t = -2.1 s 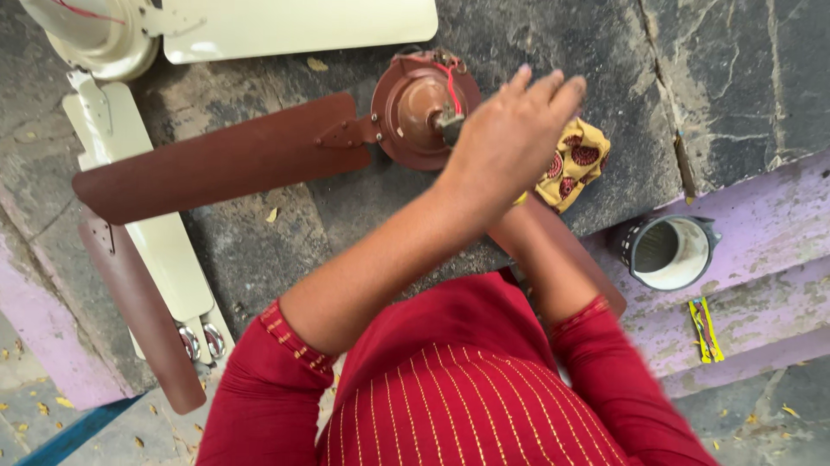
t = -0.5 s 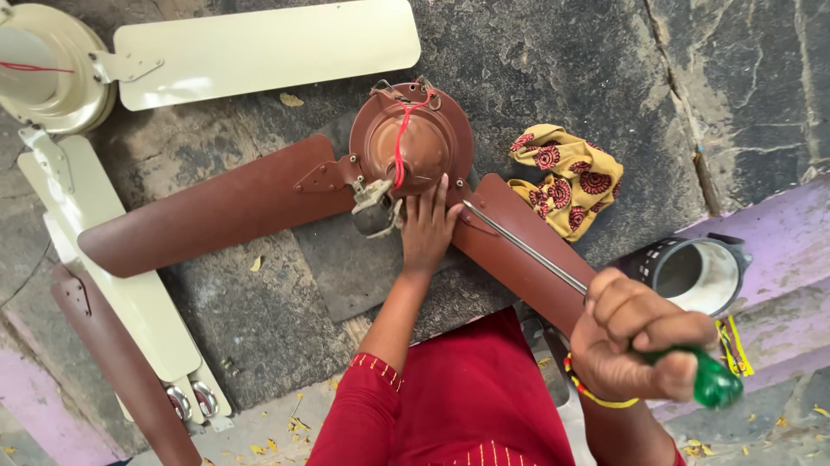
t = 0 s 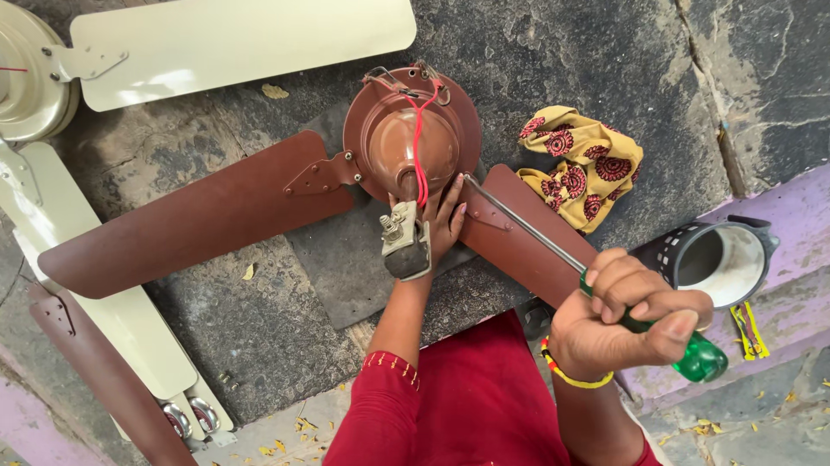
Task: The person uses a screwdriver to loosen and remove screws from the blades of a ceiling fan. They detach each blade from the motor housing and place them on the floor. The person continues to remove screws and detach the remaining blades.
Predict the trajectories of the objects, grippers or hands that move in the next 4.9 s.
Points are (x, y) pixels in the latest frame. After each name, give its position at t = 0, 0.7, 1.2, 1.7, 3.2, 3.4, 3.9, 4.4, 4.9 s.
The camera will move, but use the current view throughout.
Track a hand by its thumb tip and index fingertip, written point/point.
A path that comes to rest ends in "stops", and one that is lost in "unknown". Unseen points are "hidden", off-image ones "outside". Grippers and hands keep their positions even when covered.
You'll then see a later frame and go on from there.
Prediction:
green-handled screwdriver: (594, 280) (539, 291) (569, 218) (514, 227) (605, 202) (599, 212) (566, 179) (615, 184) (591, 229)
small metal screw: (466, 176) (462, 172) (464, 172) hidden (469, 166) (469, 165) (472, 165) (471, 153) hidden
left hand: (462, 203)/(460, 174) (460, 200)/(457, 173) (461, 204)/(456, 172) (465, 201)/(457, 168) (467, 193)/(458, 158) (467, 193)/(458, 157) (469, 193)/(459, 157) (468, 186)/(459, 153) (463, 149)/(476, 129)
right hand: (693, 324)/(645, 309) (585, 323)/(575, 312) (577, 213)/(577, 215) (488, 288)/(506, 212) (724, 225)/(733, 215) (679, 238)/(714, 240) (679, 201)/(635, 197) (742, 195)/(696, 182) (611, 245)/(595, 216)

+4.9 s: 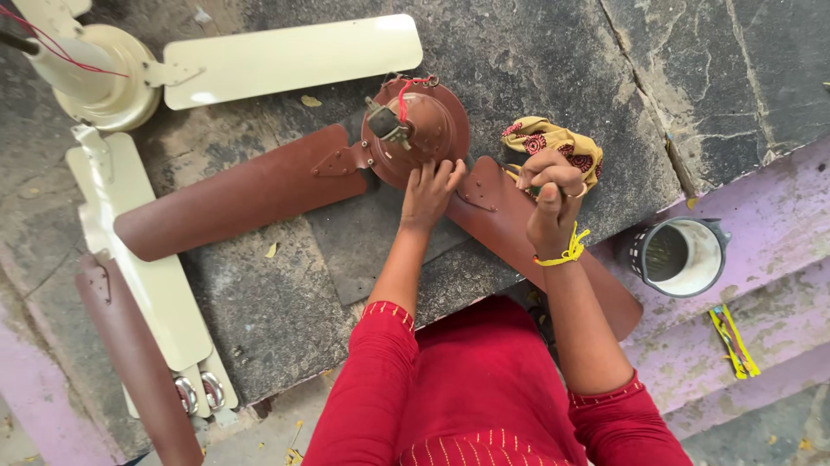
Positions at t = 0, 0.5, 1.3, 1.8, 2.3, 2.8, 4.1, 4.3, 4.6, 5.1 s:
green-handled screwdriver: (534, 185) (537, 189) (551, 169) (553, 161) (551, 165) (547, 167) (531, 175) stops
left hand: (447, 178)/(457, 161) (443, 162)/(453, 160) (441, 168)/(446, 162) (439, 163)/(437, 168) (444, 170)/(450, 166) (443, 163)/(440, 174) (444, 164)/(443, 170) (458, 158)/(444, 173) (445, 176)/(451, 170) (441, 167)/(443, 172)
right hand: (547, 190)/(539, 181) (549, 191)/(538, 185) (575, 174)/(563, 168) (606, 153)/(587, 145) (579, 162)/(563, 153) (572, 162)/(555, 154) (550, 174)/(532, 164) (556, 169)/(537, 160) stops

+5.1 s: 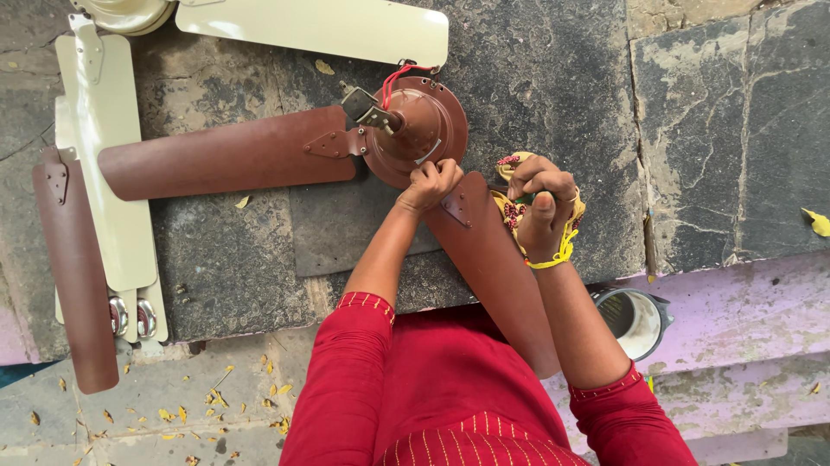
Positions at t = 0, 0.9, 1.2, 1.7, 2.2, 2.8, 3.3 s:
green-handled screwdriver: (523, 198) (492, 225) (379, 280) (287, 326) (270, 323) (323, 321) (454, 314)
small metal screw: hidden (358, 251) (297, 289) (233, 312) (230, 309) hidden hidden
left hand: (440, 164)/(440, 169) (350, 253)/(352, 246) (297, 291)/(291, 288) (233, 316)/(226, 313) (231, 313)/(223, 306) (262, 289)/(257, 286) (435, 250)/(424, 237)
right hand: (545, 202)/(531, 187) (520, 197)/(506, 199) (385, 265)/(387, 263) (278, 312)/(289, 312) (259, 313)/(273, 315) (335, 315)/(342, 314) (494, 341)/(488, 329)

